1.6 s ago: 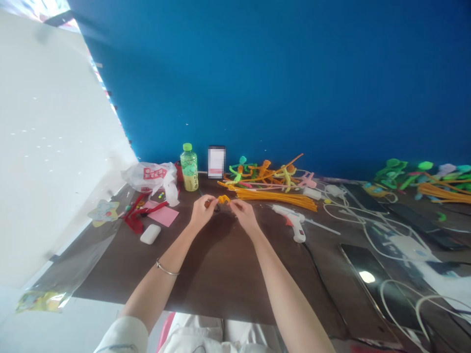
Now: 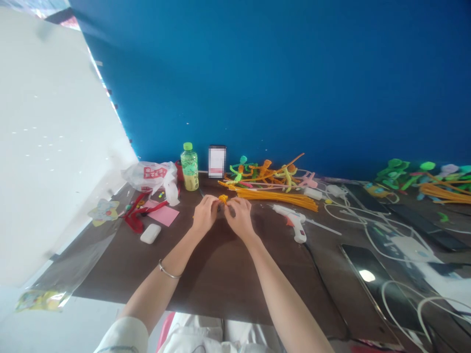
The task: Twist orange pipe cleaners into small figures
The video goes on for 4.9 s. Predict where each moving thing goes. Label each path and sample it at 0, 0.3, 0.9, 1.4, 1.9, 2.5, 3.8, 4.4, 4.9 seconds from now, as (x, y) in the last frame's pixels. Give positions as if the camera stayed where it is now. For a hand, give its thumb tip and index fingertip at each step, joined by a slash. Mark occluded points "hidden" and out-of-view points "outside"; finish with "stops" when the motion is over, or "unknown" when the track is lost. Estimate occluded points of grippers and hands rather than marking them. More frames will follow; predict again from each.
orange pipe cleaner figure: (223, 200) (223, 200) (219, 199) (219, 200) (222, 212) (221, 206) (224, 213) (222, 205) (223, 201)
left hand: (218, 202)/(220, 203) (218, 200)/(218, 201) (217, 195)/(218, 199) (218, 196)/(218, 203) (220, 210)/(218, 213) (218, 206)/(219, 209) (221, 213)/(218, 214) (218, 203)/(218, 205) (219, 199)/(217, 201)

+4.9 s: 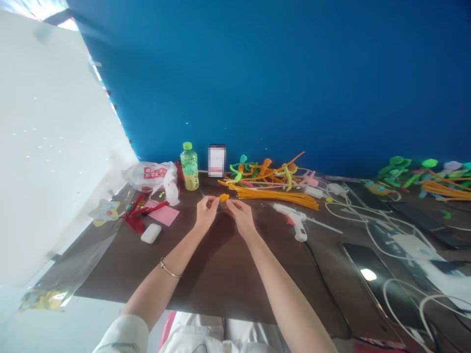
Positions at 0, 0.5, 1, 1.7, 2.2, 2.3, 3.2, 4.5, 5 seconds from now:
orange pipe cleaner figure: (223, 200) (222, 202) (220, 209) (220, 212) (220, 214) (220, 214) (221, 212) (222, 207) (216, 211)
left hand: (219, 198)/(217, 201) (222, 198)/(222, 204) (223, 202)/(224, 197) (223, 204)/(225, 198) (224, 205)/(227, 199) (224, 205)/(228, 198) (225, 204)/(226, 201) (230, 210)/(232, 199) (223, 201)/(223, 196)
right hand: (227, 201)/(226, 201) (228, 200)/(228, 200) (229, 200)/(229, 200) (231, 200)/(231, 197) (232, 201)/(228, 200) (232, 201)/(228, 201) (232, 203)/(233, 202) (230, 205)/(231, 200) (241, 197)/(237, 197)

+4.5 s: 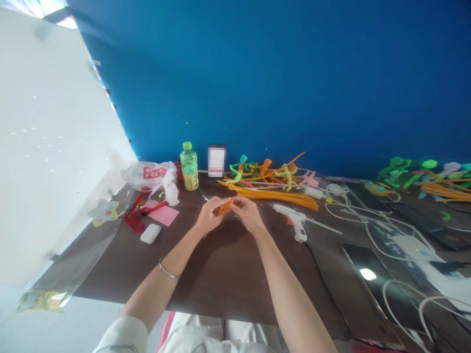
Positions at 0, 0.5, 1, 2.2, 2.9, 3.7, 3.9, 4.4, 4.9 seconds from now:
orange pipe cleaner figure: (222, 208) (216, 211) (217, 212) (221, 207) (221, 207) (212, 210) (213, 209) (219, 209) (223, 215)
left hand: (230, 211)/(231, 199) (222, 201)/(223, 196) (224, 203)/(224, 196) (223, 206)/(228, 198) (224, 208)/(227, 201) (220, 200)/(218, 197) (221, 200)/(219, 197) (227, 209)/(228, 204) (231, 216)/(232, 212)
right hand: (230, 205)/(231, 200) (241, 197)/(236, 198) (232, 201)/(232, 200) (227, 203)/(227, 204) (228, 204)/(227, 206) (244, 196)/(241, 194) (250, 188)/(247, 187) (222, 200)/(225, 201) (229, 212)/(230, 209)

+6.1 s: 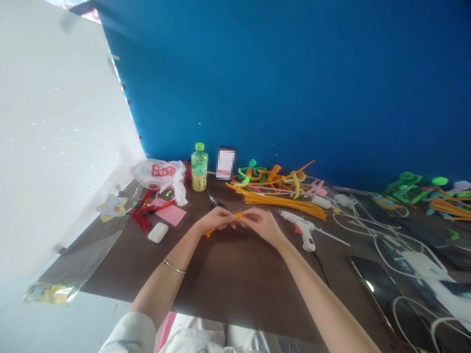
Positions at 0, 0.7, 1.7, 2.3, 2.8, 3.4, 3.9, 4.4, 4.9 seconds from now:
orange pipe cleaner figure: (234, 218) (237, 224) (240, 222) (238, 217) (239, 219) (241, 219) (227, 206) (223, 205) (220, 203)
left hand: (238, 217)/(237, 226) (237, 221)/(235, 229) (243, 218)/(237, 226) (244, 220)/(242, 225) (243, 222)/(241, 225) (243, 221)/(238, 229) (232, 203)/(228, 195) (228, 202)/(222, 190) (226, 199)/(223, 190)
right hand: (242, 219)/(242, 216) (241, 228)/(241, 226) (246, 224)/(244, 221) (246, 222)/(247, 216) (246, 222)/(246, 217) (244, 226)/(247, 212) (260, 215)/(258, 211) (256, 191)/(252, 191) (255, 183)/(251, 184)

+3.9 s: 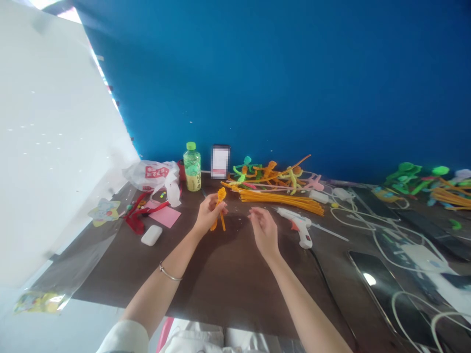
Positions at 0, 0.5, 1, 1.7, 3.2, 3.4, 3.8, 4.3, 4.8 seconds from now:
orange pipe cleaner figure: (220, 206) (216, 204) (213, 203) (221, 205) (229, 212) (229, 212) (232, 211) (230, 212) (228, 218)
single orange pipe cleaner: hidden hidden hidden (275, 223) (280, 223) (281, 221) (296, 223) (278, 220) (278, 223)
left hand: (225, 203)/(221, 195) (221, 201)/(215, 190) (218, 199)/(216, 190) (226, 203)/(229, 192) (234, 210)/(235, 207) (233, 209)/(235, 206) (237, 212)/(239, 205) (235, 210)/(234, 207) (235, 211)/(234, 209)
right hand: (253, 214)/(252, 210) (251, 189)/(247, 189) (249, 181)/(246, 182) (244, 208)/(237, 203) (241, 214)/(238, 211) (244, 214)/(241, 210) (244, 214)/(240, 213) stops

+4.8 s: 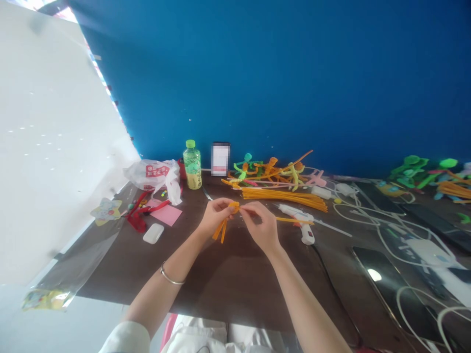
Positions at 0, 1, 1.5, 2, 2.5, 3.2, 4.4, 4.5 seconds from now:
orange pipe cleaner figure: (229, 215) (226, 226) (226, 227) (229, 237) (233, 220) (230, 219) (228, 223) (228, 222)
single orange pipe cleaner: (280, 219) (281, 218) (280, 223) (285, 229) (289, 234) stops
left hand: (235, 208)/(235, 206) (231, 214)/(236, 217) (232, 219)/(238, 222) (243, 236)/(245, 234) (243, 221)/(242, 218) (241, 214)/(242, 210) (235, 212)/(239, 207) (236, 214)/(241, 204)
right hand: (243, 210)/(240, 210) (242, 217)/(241, 218) (241, 222)/(242, 224) (249, 224)/(249, 226) (246, 212)/(245, 216) (248, 214)/(242, 215) (244, 210)/(245, 212) (245, 209)/(245, 211)

